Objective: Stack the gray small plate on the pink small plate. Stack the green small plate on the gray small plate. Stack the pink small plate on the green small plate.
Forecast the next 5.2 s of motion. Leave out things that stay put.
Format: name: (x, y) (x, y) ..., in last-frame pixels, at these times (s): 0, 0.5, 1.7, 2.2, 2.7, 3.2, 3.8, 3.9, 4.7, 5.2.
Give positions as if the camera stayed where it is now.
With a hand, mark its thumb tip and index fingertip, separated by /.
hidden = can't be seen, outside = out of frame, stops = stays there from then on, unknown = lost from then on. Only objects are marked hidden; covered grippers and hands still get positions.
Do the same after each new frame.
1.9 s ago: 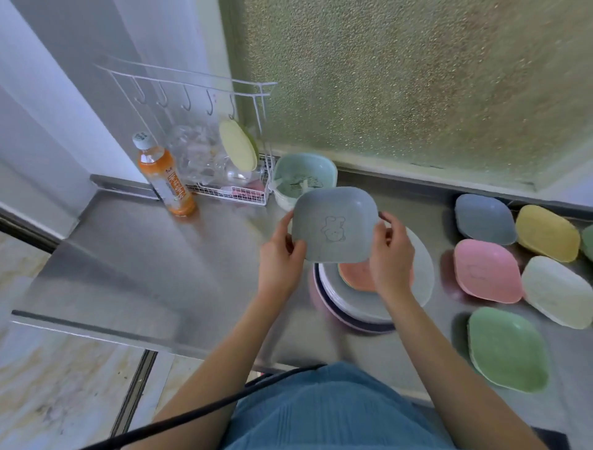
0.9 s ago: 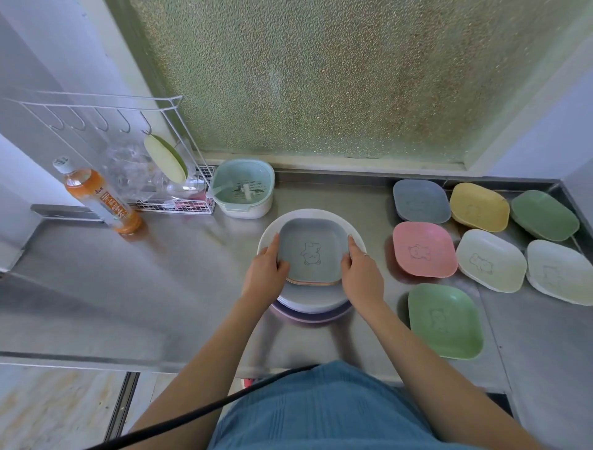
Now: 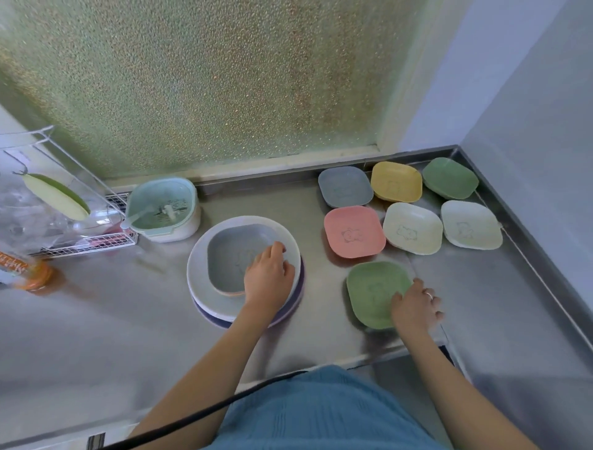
green small square plate: (379, 294) (371, 296) (253, 252) (252, 258) (246, 268) (246, 268) (246, 268) (246, 268) hidden hidden
pink small square plate: (354, 232) (354, 232) (354, 232) (354, 232) (352, 231) (347, 231) (258, 233) (250, 240) (245, 257) (245, 259)
left hand: (283, 258)/(280, 248) (283, 260)/(279, 252) (212, 254)/(210, 248) (208, 261)/(206, 245) (203, 246)/(202, 244) (203, 246)/(205, 248) (199, 252)/(204, 249) (196, 248)/(202, 247) (208, 255)/(207, 232) (203, 240)/(203, 238)
right hand: (402, 296)/(418, 284) (404, 291)/(404, 294) (287, 239)/(284, 241) (276, 241)/(279, 224) (354, 242)/(348, 261) (350, 254)/(348, 254) (259, 248)/(255, 258) (248, 259)/(245, 273) (277, 264)/(286, 236) (336, 242)/(343, 225)

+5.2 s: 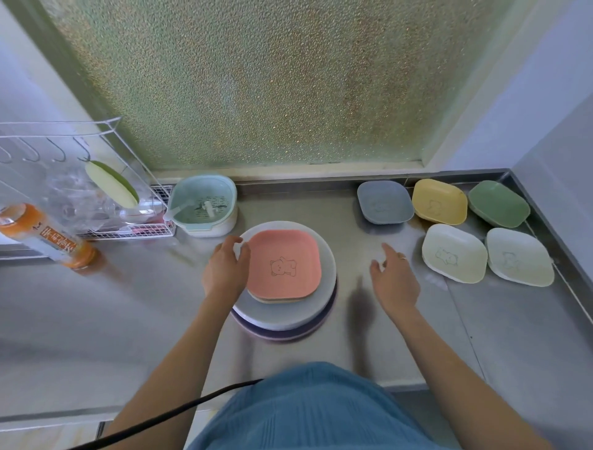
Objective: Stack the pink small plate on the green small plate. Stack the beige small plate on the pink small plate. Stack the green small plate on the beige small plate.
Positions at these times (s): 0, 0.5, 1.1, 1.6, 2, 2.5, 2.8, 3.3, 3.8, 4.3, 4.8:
beige small square plate: (454, 253) (450, 259) (307, 228) (281, 263) stops
green small square plate: (498, 203) (498, 203) (498, 203) (498, 203) (498, 203) (498, 203) (498, 203) (500, 202) (488, 220) (473, 252) (432, 221)
gray small square plate: (385, 202) (385, 202) (385, 202) (385, 202) (385, 202) (385, 202) (385, 202) (381, 202) (364, 222) (351, 247) (360, 253)
yellow small square plate: (440, 201) (440, 201) (440, 201) (440, 201) (440, 201) (440, 201) (440, 201) (443, 199) (432, 209) (419, 228) (413, 228)
beige small square plate: (519, 257) (519, 257) (519, 257) (519, 257) (519, 257) (519, 257) (519, 257) (513, 263) (487, 280) (444, 310) (450, 310)
left hand: (243, 243)/(242, 239) (245, 249)/(248, 259) (240, 250)/(247, 257) (245, 251)/(245, 242) (247, 255)/(247, 236) (336, 210)/(341, 201) (390, 218)/(392, 204) (412, 216)/(425, 198) (405, 228)/(406, 229) (390, 267)/(396, 252) (378, 218)/(373, 218)
right hand: (376, 260)/(384, 242) (418, 274)/(419, 262) (327, 262)/(322, 260) (308, 296)/(307, 293) (309, 274)/(316, 250) (399, 258)/(404, 242) (479, 249)/(488, 236) (489, 230)/(494, 225) (466, 244)/(468, 240) (444, 261)/(444, 265) (419, 251)/(421, 258)

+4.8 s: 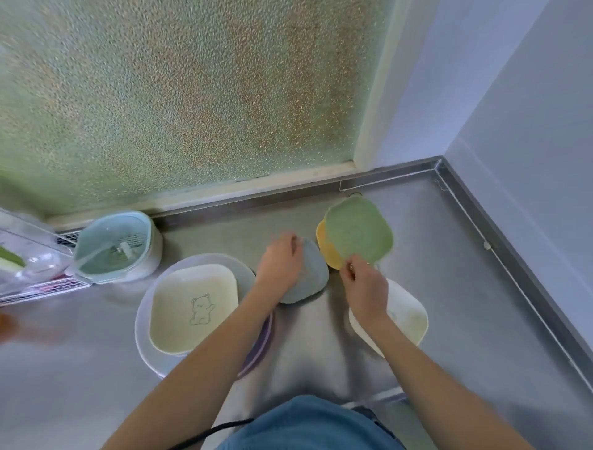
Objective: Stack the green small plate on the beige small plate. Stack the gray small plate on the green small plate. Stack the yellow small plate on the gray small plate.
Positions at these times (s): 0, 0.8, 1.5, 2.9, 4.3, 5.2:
green small square plate: (359, 230) (200, 299) (202, 303) hidden hidden hidden
gray small square plate: (303, 273) (303, 273) (303, 273) (202, 298) (196, 305) hidden
yellow small square plate: (327, 247) (327, 247) (327, 247) (327, 247) (325, 252) (188, 307)
left hand: (298, 239)/(297, 237) (157, 293)/(149, 281) (160, 282)/(167, 265) (149, 274)/(167, 270) (155, 276)/(166, 274) (154, 268)/(165, 270)
right hand: (348, 265)/(350, 272) (229, 332)/(228, 330) (238, 290)/(241, 264) (167, 349)/(169, 346) (325, 281)/(319, 274) (226, 329)/(219, 321)

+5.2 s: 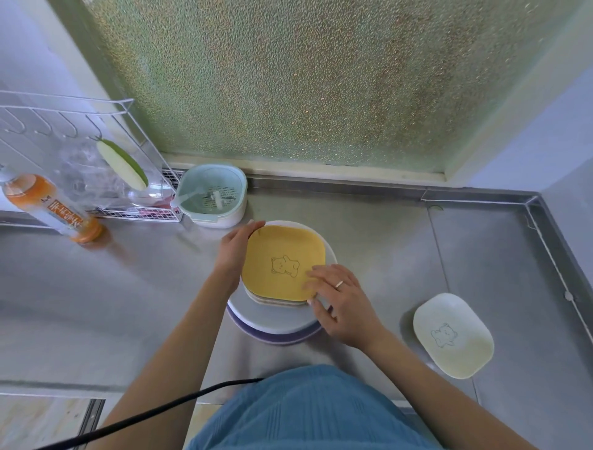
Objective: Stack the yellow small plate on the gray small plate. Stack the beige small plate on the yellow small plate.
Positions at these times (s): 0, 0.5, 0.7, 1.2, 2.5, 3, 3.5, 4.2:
beige small square plate: (453, 335) (453, 335) (453, 335) (453, 334) (280, 250) (283, 261) stops
left hand: (259, 220)/(267, 224) (252, 223)/(263, 225) (251, 225)/(263, 231) (250, 225)/(261, 235) (245, 222)/(259, 238) (258, 222)/(268, 221) (233, 229)/(241, 224) (228, 262)/(226, 247)
right hand: (314, 293)/(305, 284) (316, 261)/(315, 235) (332, 272)/(337, 245) (404, 340)/(413, 310) (305, 291)/(291, 285) (316, 267)/(311, 240) (332, 257)/(346, 241) (320, 282)/(336, 266)

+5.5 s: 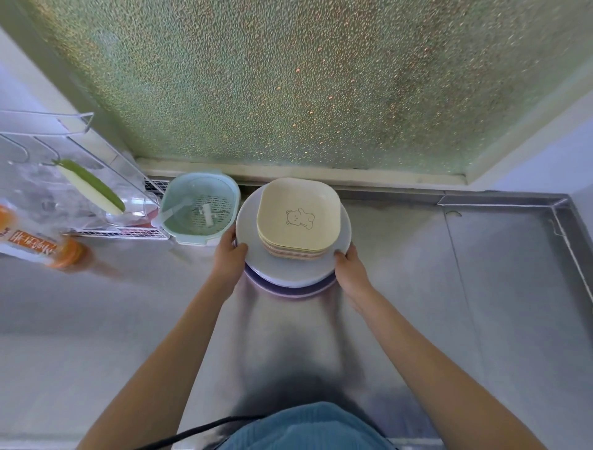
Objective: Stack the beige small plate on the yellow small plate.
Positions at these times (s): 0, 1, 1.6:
left hand: (243, 248)/(247, 224) (260, 211)/(255, 193) (253, 202)/(264, 189)
right hand: (338, 249)/(341, 236) (334, 212)/(330, 199) (338, 206)/(330, 188)

